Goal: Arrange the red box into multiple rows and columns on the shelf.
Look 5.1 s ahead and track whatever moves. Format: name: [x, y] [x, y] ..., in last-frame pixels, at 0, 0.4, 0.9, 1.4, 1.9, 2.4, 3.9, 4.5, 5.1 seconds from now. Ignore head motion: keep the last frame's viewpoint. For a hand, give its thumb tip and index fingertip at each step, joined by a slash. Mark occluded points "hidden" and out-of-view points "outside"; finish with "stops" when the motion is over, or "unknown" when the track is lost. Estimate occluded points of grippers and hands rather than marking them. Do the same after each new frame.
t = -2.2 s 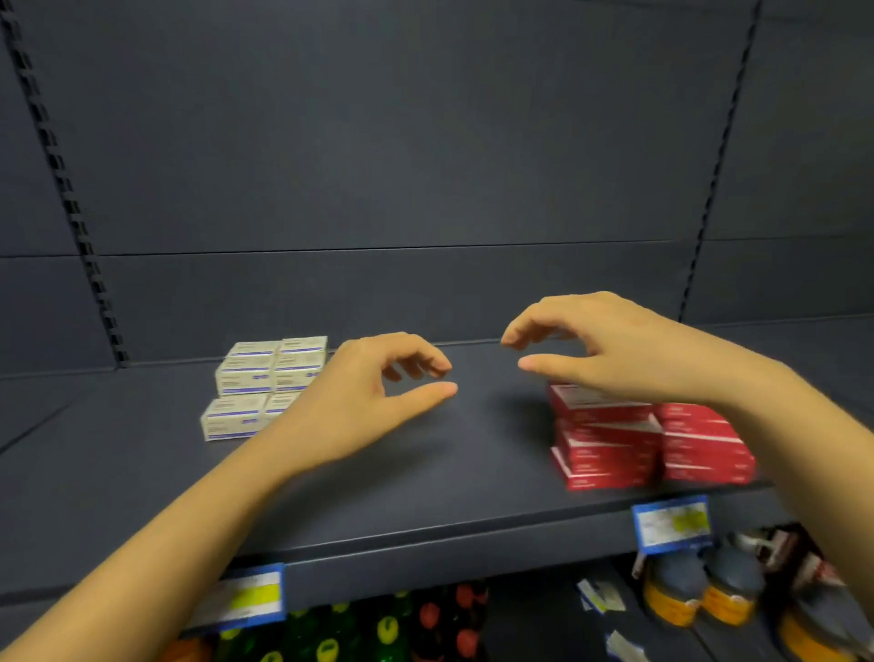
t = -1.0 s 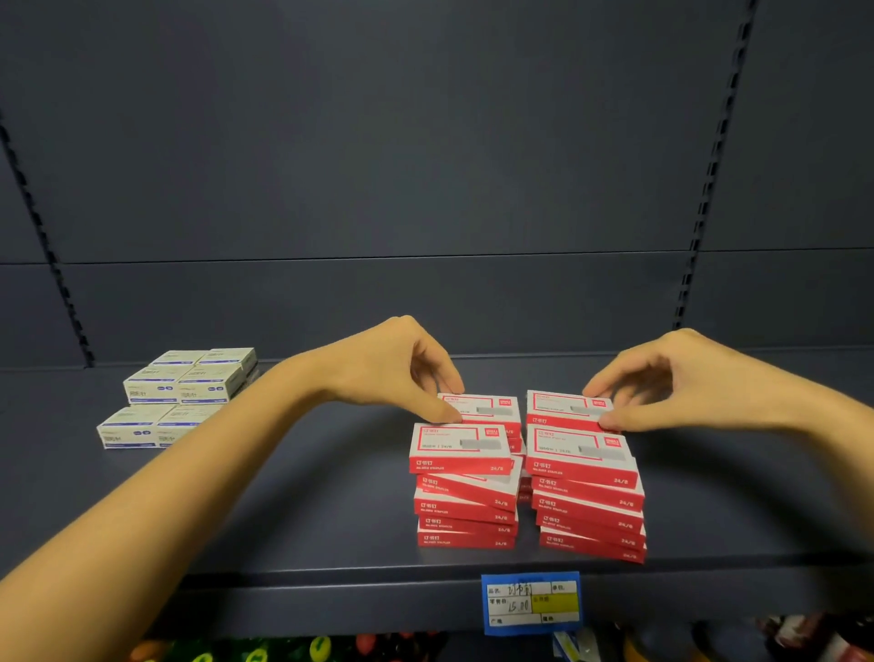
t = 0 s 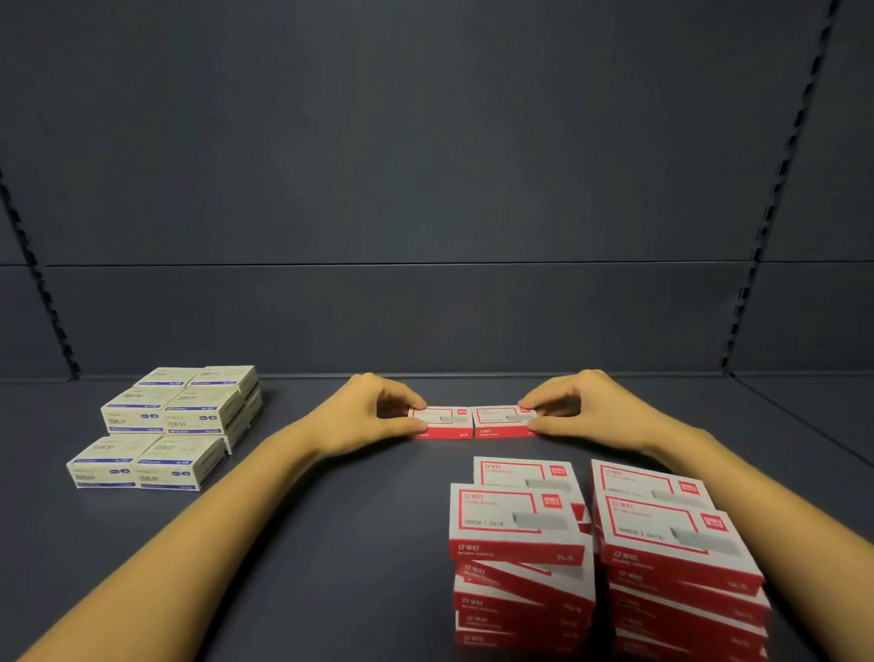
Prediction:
red and white staple box: [516, 521] [516, 521] [516, 523] [435, 388] [432, 406] [441, 408] [437, 417] stops
red and white staple box: [676, 542] [676, 542] [676, 540] [590, 392] [514, 407] [508, 408] stops
red and white staple box: [527, 475] [527, 475] [527, 475] [527, 475] [527, 475] [527, 475] [434, 462] [436, 455] [425, 503]
red and white staple box: [650, 485] [650, 485] [650, 485] [650, 485] [650, 485] [650, 485] [537, 439] [509, 454] [512, 471]
left hand: [424, 426]/[429, 412] [450, 397]/[455, 386] [476, 570]/[485, 493] [413, 410]/[410, 380] [413, 420]/[414, 401] [421, 421]/[421, 397] [427, 468]/[421, 448] [426, 458]/[423, 445] [457, 453]/[463, 446]
right hand: [528, 421]/[511, 406] [562, 385]/[543, 378] [779, 656]/[673, 507] [630, 426]/[598, 383] [526, 415]/[520, 393] [516, 416]/[509, 393] [561, 440]/[554, 423] [535, 455]/[528, 434] [602, 414]/[582, 418]

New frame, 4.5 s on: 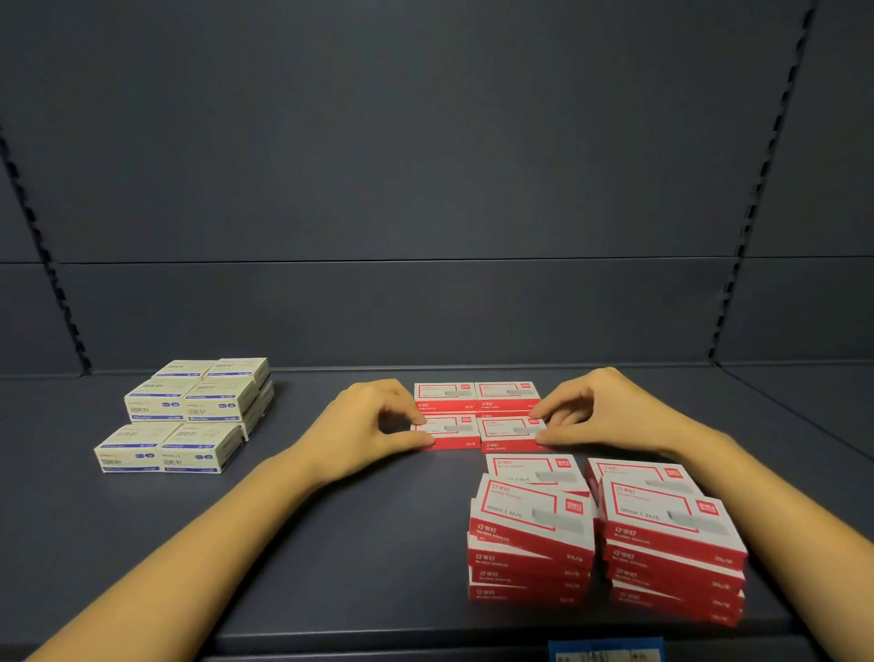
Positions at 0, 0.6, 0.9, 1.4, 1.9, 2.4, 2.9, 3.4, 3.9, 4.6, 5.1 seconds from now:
red and white staple box: [447, 431] [450, 454] [450, 454] [450, 454] [450, 454] [450, 454] hidden hidden hidden hidden hidden
red and white staple box: [533, 515] [533, 515] [532, 515] [456, 410] [441, 417] stops
red and white staple box: [672, 521] [672, 521] [668, 520] [646, 458] [523, 410] [514, 420] [515, 428] stops
red and white staple box: [537, 471] [537, 471] [537, 471] [537, 471] [537, 471] [537, 471] [536, 476] [475, 431] [441, 464] [448, 489] [448, 489]
red and white staple box: [642, 475] [642, 475] [642, 475] [642, 475] [642, 475] [642, 475] [642, 475] [645, 485] [539, 445] [528, 462] [528, 462]
red and white staple box: [529, 557] [529, 557] [529, 557] [529, 557] [529, 557] [529, 557] [529, 557] [529, 557] [529, 557] [529, 557] [518, 513]
left hand: [434, 439]/[430, 428] [466, 429]/[471, 423] [496, 531]/[509, 473] [435, 424]/[437, 392] [422, 426]/[421, 403] [431, 412]/[425, 386] [510, 485]/[512, 459] [453, 441]/[450, 420] [421, 474]/[424, 447] [473, 506]/[476, 462] [489, 528]/[488, 486]
right hand: [535, 435]/[529, 417] [597, 393]/[579, 398] [750, 566]/[661, 478] [696, 494]/[657, 448] [537, 416]/[530, 391] [538, 412]/[531, 397] [688, 487]/[645, 454] [688, 505]/[650, 476] [557, 450]/[547, 428] [667, 463]/[628, 451] [735, 607]/[675, 515]

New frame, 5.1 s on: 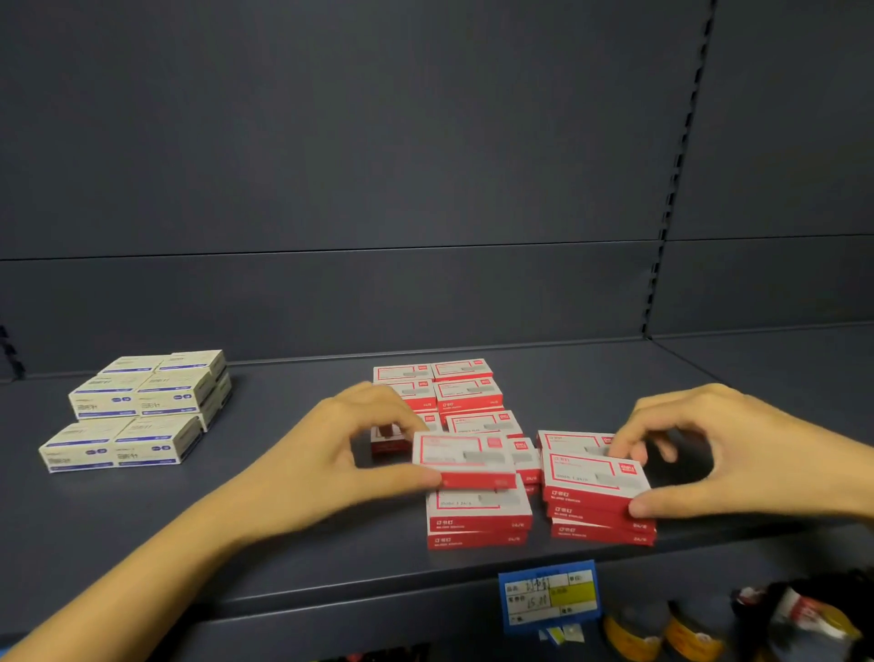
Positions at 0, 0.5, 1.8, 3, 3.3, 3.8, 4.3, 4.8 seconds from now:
red and white staple box: [464, 459] [402, 422] stops
red and white staple box: [597, 480] [519, 398] [481, 414] [481, 414] [481, 414] [523, 410] [495, 403] [482, 422]
red and white staple box: [478, 508] [478, 508] [468, 502] [367, 477] [381, 471] [387, 465] [392, 481] [392, 481]
red and white staple box: [523, 455] [523, 455] [493, 457] [482, 455] [483, 473] stops
left hand: [441, 479]/[441, 445] [386, 436]/[393, 412] [448, 526]/[440, 479] [354, 499]/[357, 466] [371, 491]/[372, 460] [367, 478]/[363, 441] [392, 510]/[388, 473] [455, 552]/[437, 482]
right hand: [644, 520]/[602, 457] [547, 411]/[527, 388] [512, 473]/[493, 442] [494, 470]/[473, 433] [502, 443]/[485, 420] [550, 424]/[508, 393] [511, 416]/[494, 386] [529, 415]/[509, 402]

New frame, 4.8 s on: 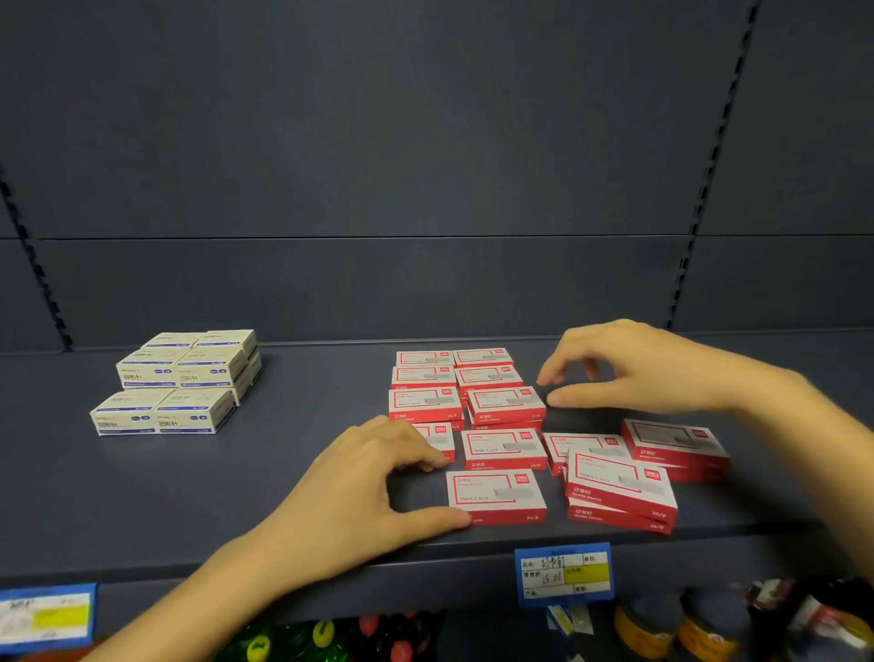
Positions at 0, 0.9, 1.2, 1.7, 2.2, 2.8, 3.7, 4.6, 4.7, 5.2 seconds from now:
red and white staple box: [496, 496] [414, 439] stops
red and white staple box: [620, 486] [536, 421] [496, 435] hidden hidden [497, 432] stops
red and white staple box: [619, 519] [619, 519] [619, 519] [620, 499] [597, 492] [418, 494] [418, 517] stops
red and white staple box: [583, 448] [583, 448] [583, 448] [583, 448] [591, 447] [575, 411] [530, 496] stops
red and white staple box: [675, 441] [675, 441] [675, 441] [675, 441] [675, 441] [675, 441] [674, 438] [617, 410] [559, 401] [415, 478]
red and white staple box: [690, 471] [690, 471] [690, 471] [690, 471] [690, 471] [690, 471] [690, 471] [736, 392] [712, 395] [554, 440]
left hand: [474, 525]/[457, 461] [391, 454]/[392, 433] [392, 447]/[388, 420] [611, 506]/[591, 437] [605, 509]/[577, 446] [418, 526]/[406, 478] [507, 470]/[487, 440] [621, 425]/[599, 379] [567, 432]/[545, 374] [413, 511]/[407, 456]
right hand: [551, 399]/[530, 388] [541, 442]/[515, 401] [500, 448]/[480, 408] [603, 449]/[579, 420] [598, 468]/[570, 436] [588, 438]/[557, 398] [686, 473]/[650, 424] [756, 430]/[721, 380] [729, 431]/[694, 384] [572, 478]/[529, 413]

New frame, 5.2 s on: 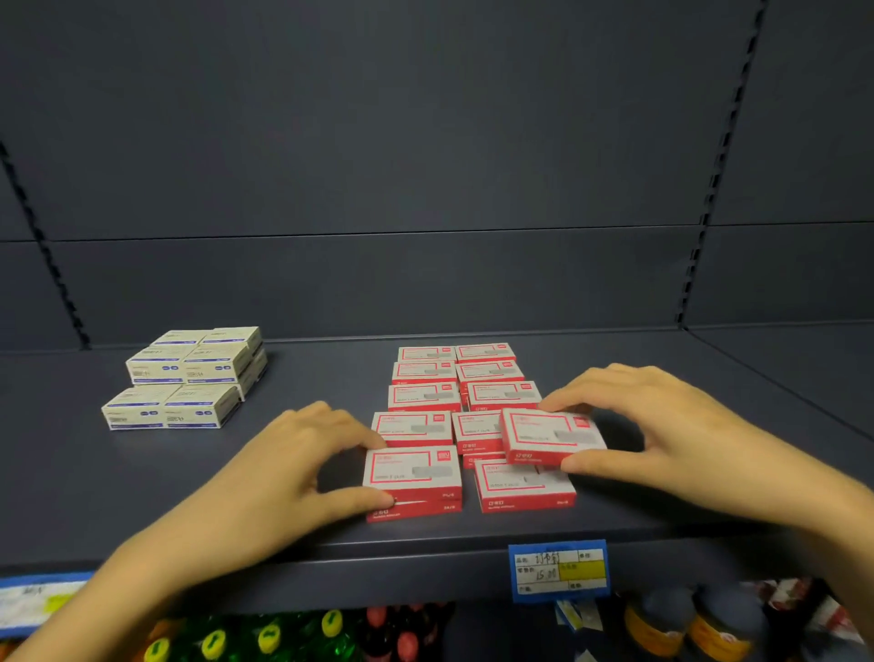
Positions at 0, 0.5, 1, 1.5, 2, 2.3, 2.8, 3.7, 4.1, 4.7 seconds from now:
red and white staple box: [524, 486] [524, 486] [524, 486] [524, 486] [524, 486] [524, 486] [524, 486] [511, 500] stops
red and white staple box: [552, 435] [524, 470] [529, 473] [529, 473] [529, 473] [529, 473] [529, 473] [513, 467] [511, 460] [512, 458]
left hand: [405, 505]/[403, 450] [394, 470]/[380, 436] [391, 326]/[418, 358] [393, 313]/[402, 332] [398, 317]/[419, 348] [401, 311]/[407, 339] [368, 384]/[397, 381] [434, 525]/[390, 375] [431, 502]/[403, 366] [401, 326]/[404, 339]
right hand: [564, 474]/[524, 408] [532, 505]/[504, 425] [515, 319]/[501, 351] [513, 305]/[496, 328] [503, 318]/[483, 341] [501, 315]/[484, 337] [560, 365]/[515, 377] [508, 511]/[530, 355] [507, 492]/[516, 356] [487, 320]/[483, 327]

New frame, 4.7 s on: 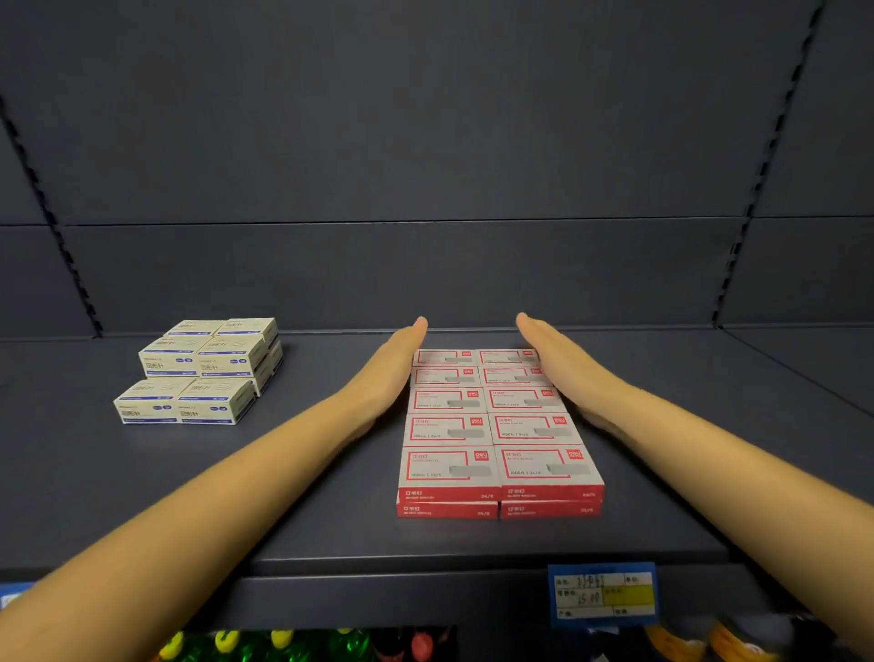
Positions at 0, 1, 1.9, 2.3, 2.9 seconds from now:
stack of white and blue boxes: [201, 370] [201, 370] [204, 372] [184, 409] [111, 430]
left hand: [425, 321]/[425, 334] [138, 266]/[174, 268] [169, 315]/[201, 338] [147, 345]/[180, 370] [68, 343]/[129, 341]
right hand: [517, 317]/[509, 323] [351, 261]/[349, 274] [270, 320]/[239, 341] [260, 345]/[224, 368] [180, 373]/[217, 344]

